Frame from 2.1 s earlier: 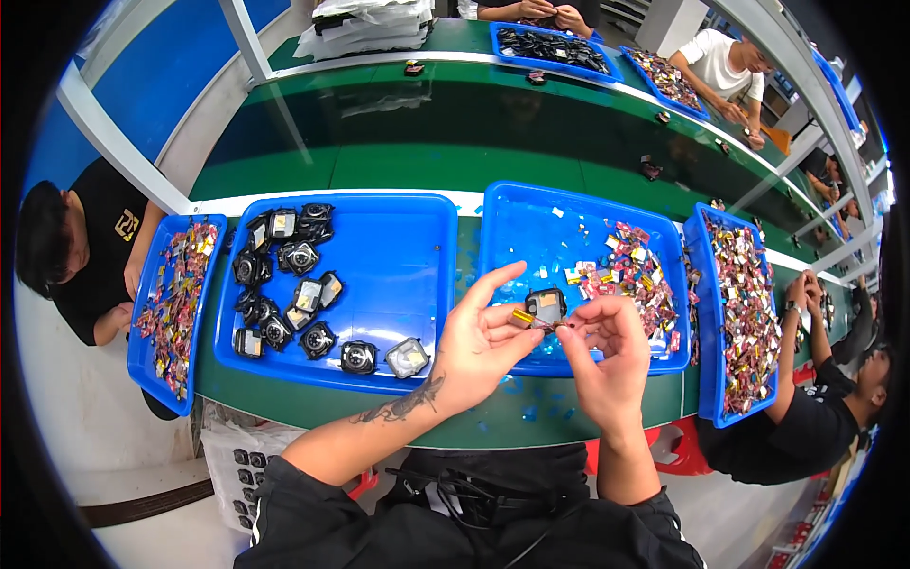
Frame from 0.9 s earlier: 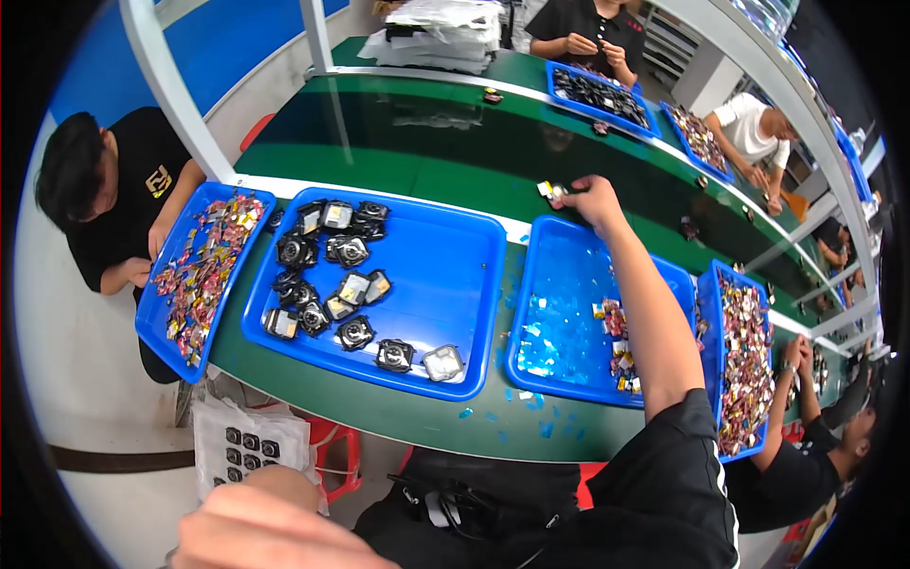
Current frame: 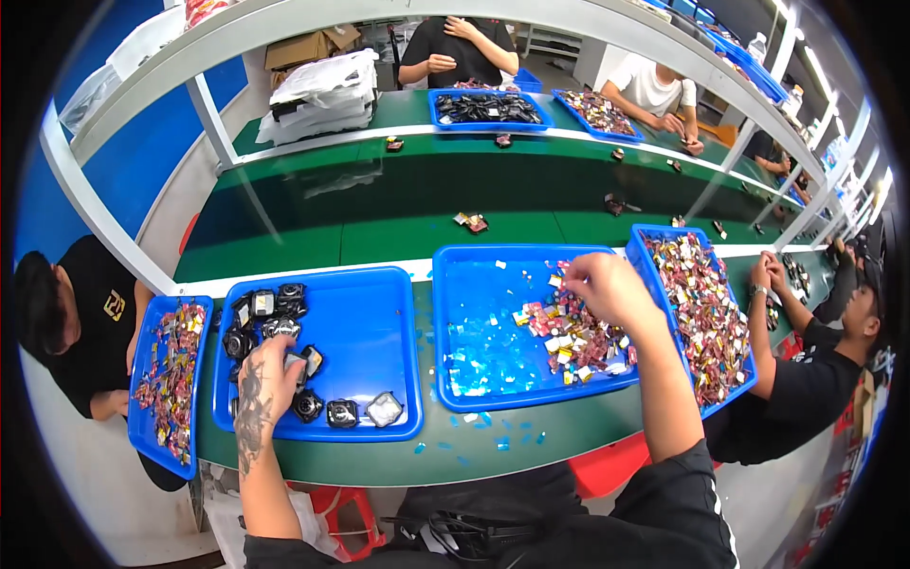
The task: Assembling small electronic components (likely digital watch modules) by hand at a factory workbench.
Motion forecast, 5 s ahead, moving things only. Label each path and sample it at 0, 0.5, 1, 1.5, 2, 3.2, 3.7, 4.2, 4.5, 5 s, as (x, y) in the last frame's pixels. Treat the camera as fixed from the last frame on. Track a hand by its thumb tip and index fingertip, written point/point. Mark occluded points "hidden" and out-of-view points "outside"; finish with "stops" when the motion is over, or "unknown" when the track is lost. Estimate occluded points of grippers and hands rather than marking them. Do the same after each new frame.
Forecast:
black watch case: (293, 364) (439, 329) (456, 340) (456, 349) (460, 362) (438, 335) (476, 347) (478, 347) (476, 350) (476, 363)
small red circuit board with battery: (564, 284) (560, 293) (491, 354) (487, 354) (490, 367) (463, 342) (480, 362) hidden hidden hidden
left hand: (297, 364)/(288, 350) (439, 315)/(443, 306) (488, 369)/(482, 355) (486, 368)/(481, 361) (489, 375)/(487, 372) (441, 354)/(437, 324) (470, 364)/(479, 341) (470, 369)/(483, 348) (470, 371)/(485, 348) (460, 375)/(476, 354)
right hand: (573, 284)/(573, 282) (563, 302)/(572, 294) (495, 353)/(496, 348) (494, 369)/(492, 361) (506, 355)/(496, 341) (474, 356)/(474, 349) (491, 364)/(492, 353) (486, 362)/(482, 355) (484, 365)/(480, 357) (477, 366)/(504, 357)

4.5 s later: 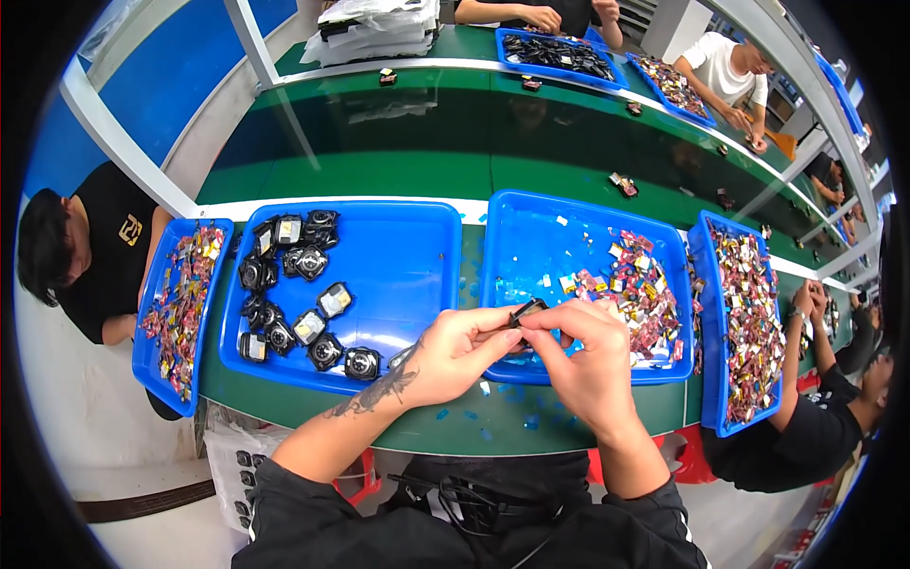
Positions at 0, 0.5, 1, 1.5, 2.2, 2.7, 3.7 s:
black watch case: (528, 313) (562, 326) (532, 302) (525, 312) (525, 312) (526, 314) (481, 288)
small red circuit board with battery: hidden hidden (548, 328) (546, 333) (528, 319) (527, 317) (471, 294)
left hand: (517, 336)/(536, 312) (506, 339)/(526, 316) (509, 314)/(524, 290) (520, 339)/(537, 315) (531, 342)/(539, 307) (531, 334)/(538, 283) (500, 302)/(488, 277)
right hand: (534, 331)/(532, 323) (526, 332)/(560, 328) (545, 339)/(553, 315) (561, 329)/(559, 317) (546, 330)/(570, 296) (549, 327)/(571, 284) (510, 303)/(518, 250)

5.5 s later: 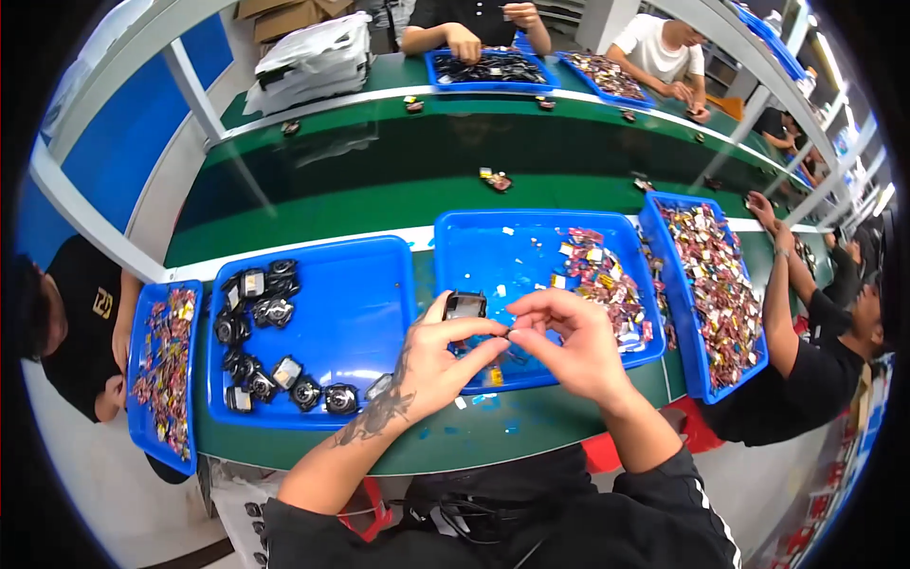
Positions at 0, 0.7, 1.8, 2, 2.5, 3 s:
left hand: (501, 349)/(500, 327) (495, 353)/(487, 341) (484, 329)/(486, 326) (480, 322)/(485, 316) (496, 348)/(495, 338) (500, 353)/(497, 339)
right hand: (520, 334)/(516, 317) (507, 319)/(513, 330) (509, 359)/(513, 351) (510, 344)/(511, 343) (516, 328)/(516, 320) (514, 330)/(517, 328)

